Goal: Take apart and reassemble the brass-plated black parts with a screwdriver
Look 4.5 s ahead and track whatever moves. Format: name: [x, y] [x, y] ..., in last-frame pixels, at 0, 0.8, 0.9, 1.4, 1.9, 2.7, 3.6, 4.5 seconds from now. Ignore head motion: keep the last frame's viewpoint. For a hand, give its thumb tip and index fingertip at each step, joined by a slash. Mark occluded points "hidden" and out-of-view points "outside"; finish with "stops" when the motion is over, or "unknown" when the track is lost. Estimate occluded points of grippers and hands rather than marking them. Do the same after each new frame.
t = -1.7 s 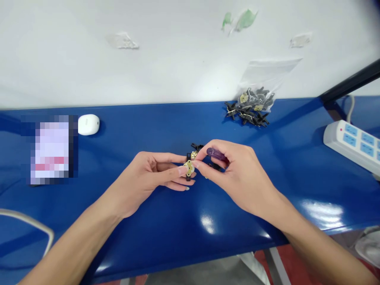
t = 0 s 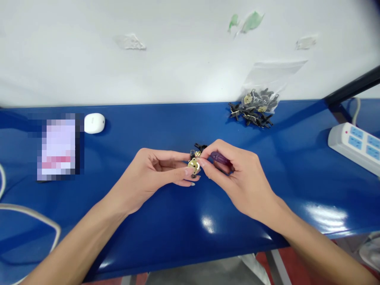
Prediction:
screwdriver with purple and red handle: [216, 161] [215, 161] [215, 161] [215, 160] [224, 152] [210, 168] [223, 166] [232, 171]
black part with brass plate: [194, 165] [193, 167] [193, 167] [193, 168] [190, 163] [179, 150] [184, 152] [191, 159]
tiny screw: hidden hidden hidden hidden hidden [192, 179] [183, 175] [184, 175]
left hand: [199, 170]/[199, 160] [202, 175]/[197, 165] [201, 175]/[196, 165] [201, 174]/[195, 167] [198, 170]/[193, 162] [187, 154]/[179, 149] [193, 157]/[186, 149] [199, 167]/[196, 158]
right hand: [199, 162]/[205, 170] [199, 164]/[205, 172] [199, 163]/[205, 171] [199, 163]/[203, 170] [208, 152]/[207, 163] [204, 160]/[199, 174] [229, 159]/[211, 170] [240, 171]/[218, 178]

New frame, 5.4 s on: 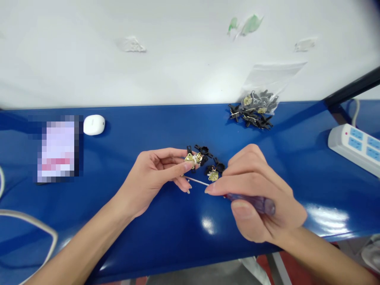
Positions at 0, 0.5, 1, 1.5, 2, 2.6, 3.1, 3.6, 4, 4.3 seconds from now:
screwdriver with purple and red handle: [230, 196] [234, 203] [240, 201] [250, 200] [243, 196] [237, 197] [233, 184] [222, 165] [220, 160] [220, 158]
black part with brass plate: [190, 160] [190, 159] [190, 160] [188, 161] [190, 163] [189, 162] [188, 161] [182, 155] stops
tiny screw: [183, 176] [186, 177] [188, 171] [190, 164] [192, 161] [191, 159] [189, 158] [183, 153] stops
left hand: [199, 166]/[193, 157] [197, 166]/[193, 158] [198, 167]/[194, 159] [196, 169]/[189, 161] [199, 173]/[189, 165] [201, 173]/[190, 165] [198, 171]/[189, 164] [192, 168]/[185, 159] [190, 163]/[183, 157] [191, 164]/[184, 158]
right hand: [229, 200]/[212, 195] [229, 205]/[218, 206] unknown

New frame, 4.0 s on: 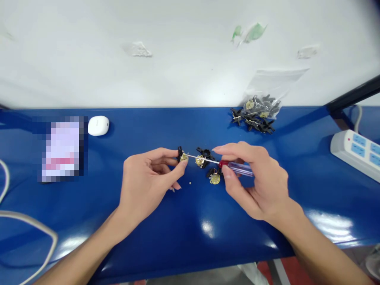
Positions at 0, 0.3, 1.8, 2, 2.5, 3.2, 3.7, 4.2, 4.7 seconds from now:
screwdriver with purple and red handle: [223, 164] [224, 162] [235, 206] [246, 216] [250, 193] [246, 187] [243, 186] [247, 188] [253, 189]
black part with brass plate: [183, 157] [183, 157] [203, 194] [207, 199] [204, 195] [206, 198] [206, 198] [204, 194] [201, 182]
left hand: [192, 165]/[186, 159] [193, 166]/[187, 160] [217, 209]/[204, 196] [221, 215]/[206, 201] [219, 205]/[206, 196] [221, 210]/[208, 200] [220, 213]/[206, 198] [219, 209]/[206, 195] [214, 197]/[204, 186]
right hand: [228, 166]/[212, 156] [230, 165]/[217, 155] [294, 216]/[263, 235] [265, 235]/[251, 213] [284, 186]/[262, 185] [276, 164]/[248, 174] [277, 165]/[246, 174] [260, 179]/[269, 180] [267, 200]/[262, 185]

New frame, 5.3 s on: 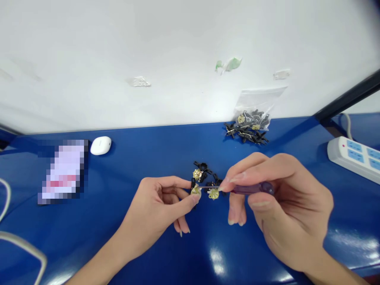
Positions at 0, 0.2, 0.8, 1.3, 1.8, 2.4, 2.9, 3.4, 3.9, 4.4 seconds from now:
screwdriver with purple and red handle: [235, 188] [235, 182] [236, 182] [235, 183] [236, 184] [237, 184] [235, 183] [234, 184] [236, 184] [237, 180]
left hand: [207, 203]/[198, 195] [207, 205]/[200, 194] [208, 204]/[201, 196] [209, 205]/[201, 197] [211, 208]/[202, 199] stops
right hand: [247, 193]/[244, 183] [246, 191]/[243, 174] [243, 191]/[245, 174] [246, 187]/[244, 176] [245, 187]/[245, 177] [243, 185]/[242, 175] [247, 187]/[244, 177] [247, 183]/[243, 176] [246, 183]/[243, 174] [251, 176]/[245, 170]

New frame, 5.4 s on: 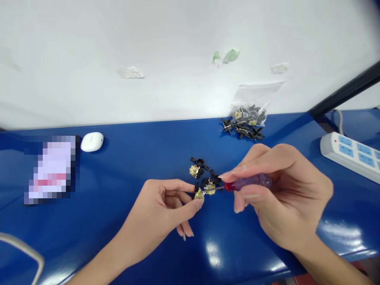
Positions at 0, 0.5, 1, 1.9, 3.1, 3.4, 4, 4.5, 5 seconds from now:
screwdriver with purple and red handle: [233, 186] [220, 168] [214, 172] [207, 162] [209, 164] [209, 170] [213, 166] [212, 172] [210, 171]
black part with brass plate: [199, 194] [178, 172] [167, 165] hidden [167, 160] [169, 162] [173, 166] [171, 165] [170, 163]
left hand: [211, 208]/[203, 197] [187, 181]/[180, 174] [170, 167]/[161, 163] unknown
right hand: [233, 184]/[236, 182] [221, 182]/[234, 161] [214, 186]/[227, 172] [207, 170]/[203, 157] [206, 171]/[202, 165] [207, 170]/[203, 166] [213, 171]/[211, 166] [208, 176]/[208, 170] [209, 180]/[206, 174]

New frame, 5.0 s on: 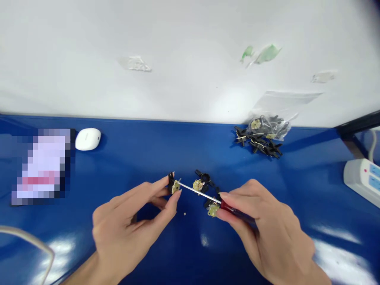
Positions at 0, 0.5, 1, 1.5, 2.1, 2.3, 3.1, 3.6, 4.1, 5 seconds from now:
screwdriver with purple and red handle: [222, 204] [244, 213] [215, 227] [269, 227] [260, 205] [252, 209] [249, 223] [265, 232] [276, 231] [274, 239]
black part with brass plate: [174, 184] [169, 185] [163, 188] [163, 212] [179, 205] [178, 200] [170, 195] [174, 204] [183, 209] [191, 216]
tiny screw: [185, 214] [185, 214] [182, 218] [197, 215] [196, 204] [191, 208] [190, 205] [195, 208] [198, 210] [194, 214]
left hand: [174, 187]/[173, 177] [179, 191]/[171, 179] [175, 190]/[173, 184] [188, 199]/[187, 189] [202, 228]/[203, 212] [203, 229]/[201, 219] [198, 220]/[196, 222] [179, 200]/[195, 188] [188, 209]/[194, 185] [191, 214]/[200, 205]
right hand: [219, 215]/[216, 208] [234, 208]/[239, 217] [210, 220]/[213, 236] [266, 209]/[263, 226] [266, 187]/[258, 202] [258, 192]/[251, 206] [251, 209]/[249, 229] [272, 217]/[265, 237] [292, 214]/[283, 238] [290, 223]/[274, 242]

